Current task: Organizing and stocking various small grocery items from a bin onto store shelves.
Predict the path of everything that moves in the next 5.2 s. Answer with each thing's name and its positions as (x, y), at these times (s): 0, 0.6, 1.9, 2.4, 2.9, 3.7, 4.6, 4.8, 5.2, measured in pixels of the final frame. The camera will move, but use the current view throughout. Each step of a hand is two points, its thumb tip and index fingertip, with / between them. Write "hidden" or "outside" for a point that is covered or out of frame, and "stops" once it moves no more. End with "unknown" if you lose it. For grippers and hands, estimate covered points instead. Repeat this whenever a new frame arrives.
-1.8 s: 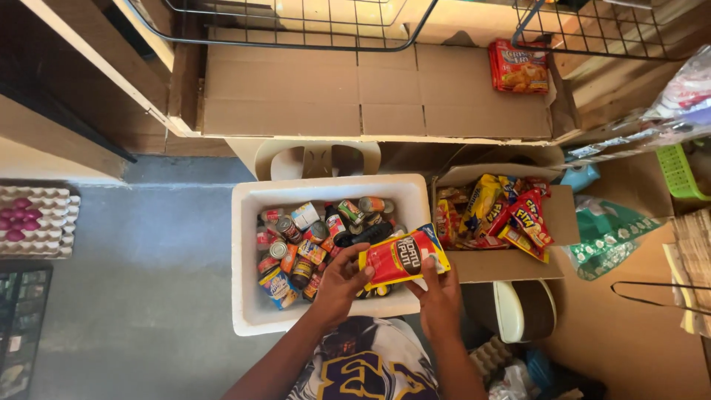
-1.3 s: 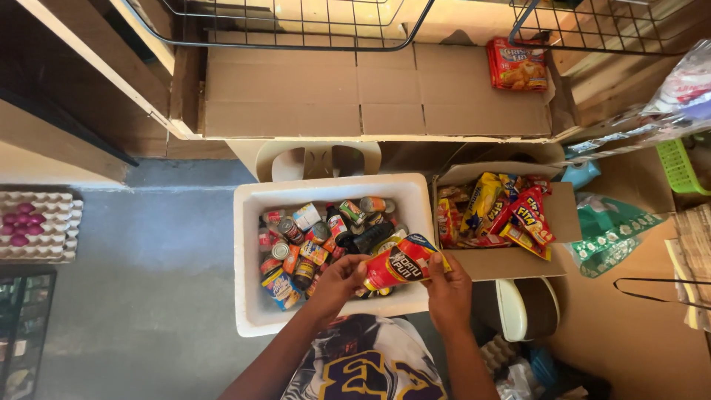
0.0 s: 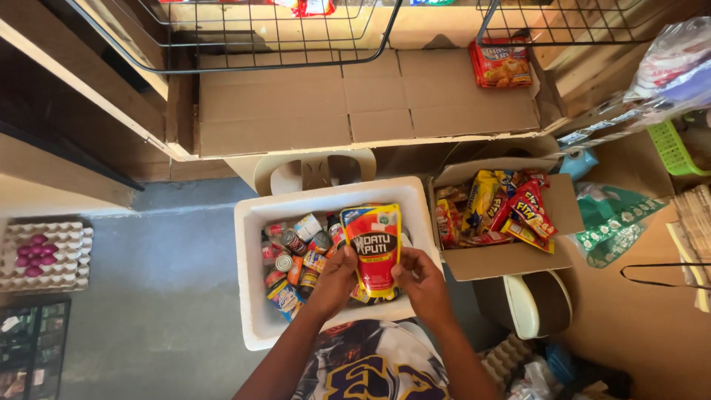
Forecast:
red and yellow Datu Puti pouch: (374, 249) (378, 243) outside outside outside outside outside hidden hidden
left hand: (348, 245)/(369, 251) (353, 244)/(356, 263) outside outside outside outside outside (681, 71)/(668, 75) (468, 221)/(464, 213)
right hand: (395, 267)/(397, 253) (399, 267)/(391, 265) (684, 21)/outside outside outside outside (580, 116)/(609, 85) (572, 155)/(573, 144) (489, 228)/(487, 228)

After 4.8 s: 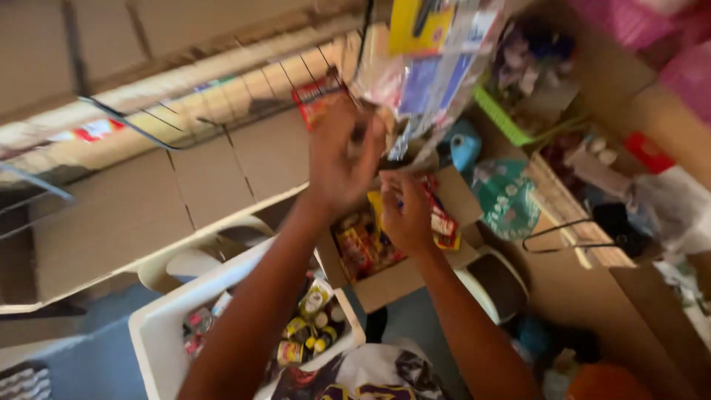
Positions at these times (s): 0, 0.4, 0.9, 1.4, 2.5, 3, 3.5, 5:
red Crispy Fry packet: hidden hidden (353, 271) (348, 289) (358, 262) (367, 273) (329, 298) (239, 361)
left hand: (378, 122)/(373, 127) (365, 254)/(361, 247) (344, 265)/(343, 258) (345, 253)/(344, 254) (351, 262)/(347, 257) (350, 267)/(349, 259) (302, 286)/(306, 289) (243, 378)/(239, 341)
right hand: (385, 190)/(385, 177) (385, 255)/(387, 253) (360, 262)/(359, 252) (347, 254)/(352, 257) (361, 276)/(367, 276) (375, 272)/(376, 265) (340, 294)/(336, 285) (238, 358)/(232, 336)

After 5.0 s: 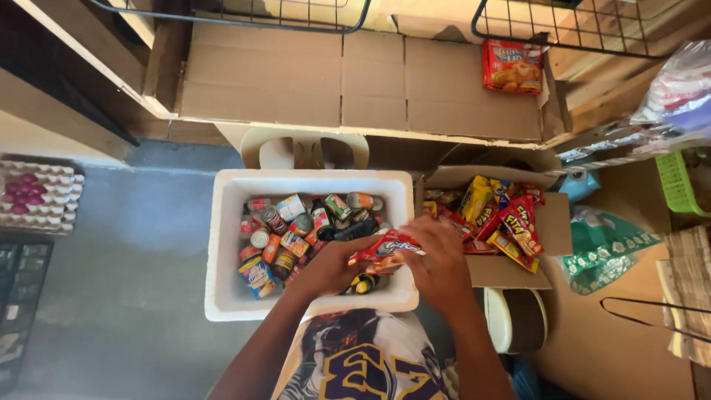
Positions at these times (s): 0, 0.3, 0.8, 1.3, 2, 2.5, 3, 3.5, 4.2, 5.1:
red Crispy Fry packet: (387, 251) (379, 259) (383, 260) (379, 260) (400, 224) (388, 235) (400, 219) (423, 243) (517, 130) (534, 73)
left hand: (366, 268)/(380, 235) (368, 270)/(378, 244) (387, 266)/(386, 249) (377, 266)/(380, 250) (383, 246)/(377, 223) (371, 239)/(375, 221) (399, 250)/(398, 226) (410, 248)/(415, 238) (489, 152)/(483, 126) (500, 93)/(496, 58)
right hand: (404, 247)/(411, 226) (393, 248)/(394, 240) (390, 238)/(395, 234) (416, 248)/(414, 248) (390, 248)/(393, 232) (415, 258)/(411, 250) (394, 273)/(403, 253) (446, 261)/(448, 246) (516, 167)/(528, 152) (525, 98)/(549, 71)

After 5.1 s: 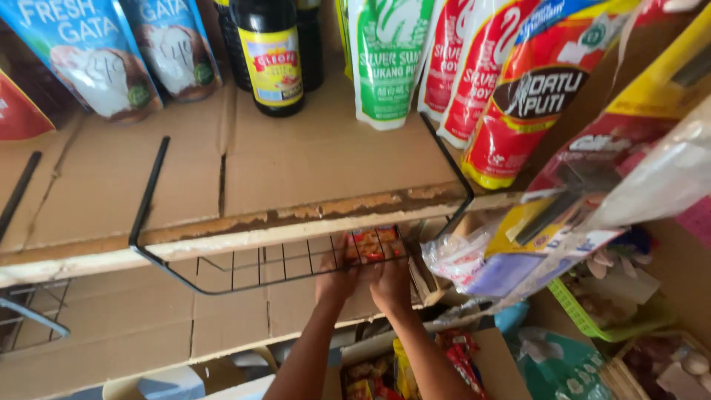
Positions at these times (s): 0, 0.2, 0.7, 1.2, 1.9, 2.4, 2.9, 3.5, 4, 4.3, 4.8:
red Crispy Fry packet: (372, 246) (373, 250) (371, 251) (364, 229) stops
left hand: (360, 262)/(343, 235) (365, 259)/(345, 239) (364, 260)/(354, 242) (342, 253)/(338, 241) outside outside outside outside outside outside outside
right hand: (379, 266)/(386, 238) (376, 270)/(381, 245) (379, 266)/(384, 237) (384, 293)/(382, 277) outside outside outside outside outside outside outside

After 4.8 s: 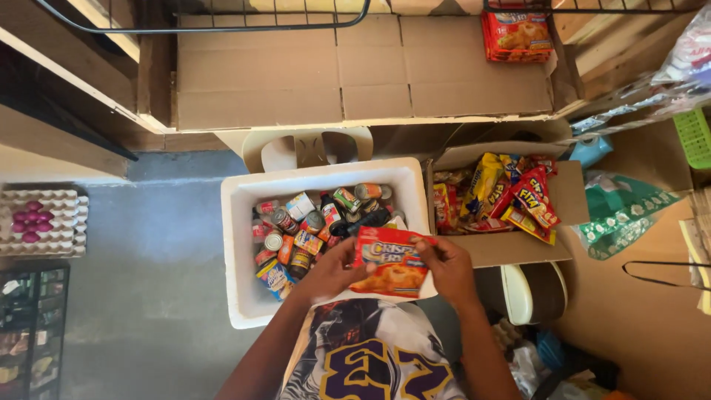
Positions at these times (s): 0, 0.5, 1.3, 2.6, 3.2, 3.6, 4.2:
red Crispy Fry packet: (390, 262) (375, 250) (377, 258) (394, 223) (406, 210) (365, 224) (373, 237)
left hand: (373, 267)/(375, 251) (368, 247)/(372, 243) (367, 239)/(363, 246) (368, 256)/(374, 217) (368, 234)/(350, 199) (370, 245)/(369, 232) (371, 251)/(371, 230)
right hand: (422, 242)/(416, 240) (398, 259)/(395, 262) (401, 248)/(399, 249) (417, 247)/(418, 231) (416, 250)/(426, 229) (396, 255)/(401, 242) (405, 265)/(407, 255)

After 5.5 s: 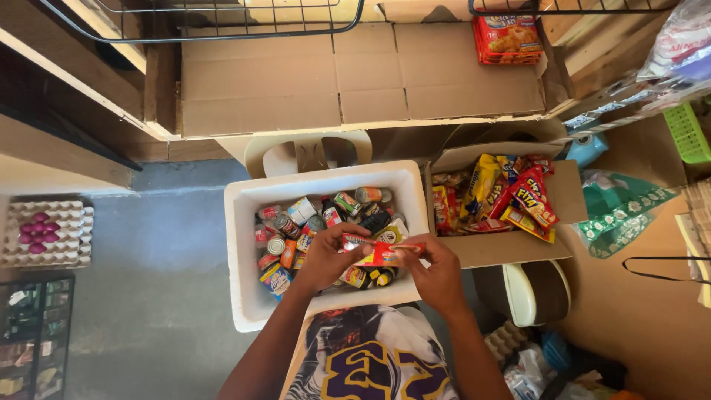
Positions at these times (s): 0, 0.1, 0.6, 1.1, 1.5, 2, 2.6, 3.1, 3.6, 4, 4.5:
red Crispy Fry packet: (378, 251) (381, 251) (386, 262) (394, 260) (385, 238) (391, 237) (370, 251) (366, 233) (386, 233) (389, 255) (379, 259)
left hand: (371, 249)/(368, 236) (371, 257)/(370, 238) (365, 242)/(371, 237) (377, 258)/(381, 239) (366, 236)/(369, 227) (371, 258)/(366, 225) (367, 244)/(365, 241) (358, 252)/(358, 235) (366, 260)/(370, 242) (368, 273)/(372, 264) (362, 272)/(363, 262)
right hand: (398, 252)/(401, 248) (400, 252)/(402, 249) (399, 257)/(399, 254) (410, 249)/(409, 246) (395, 258)/(394, 246) (402, 257)/(401, 251) (386, 265)/(384, 255) (373, 274)/(374, 250) (407, 258)/(406, 254) (420, 246)/(417, 242) (410, 249)/(410, 243)

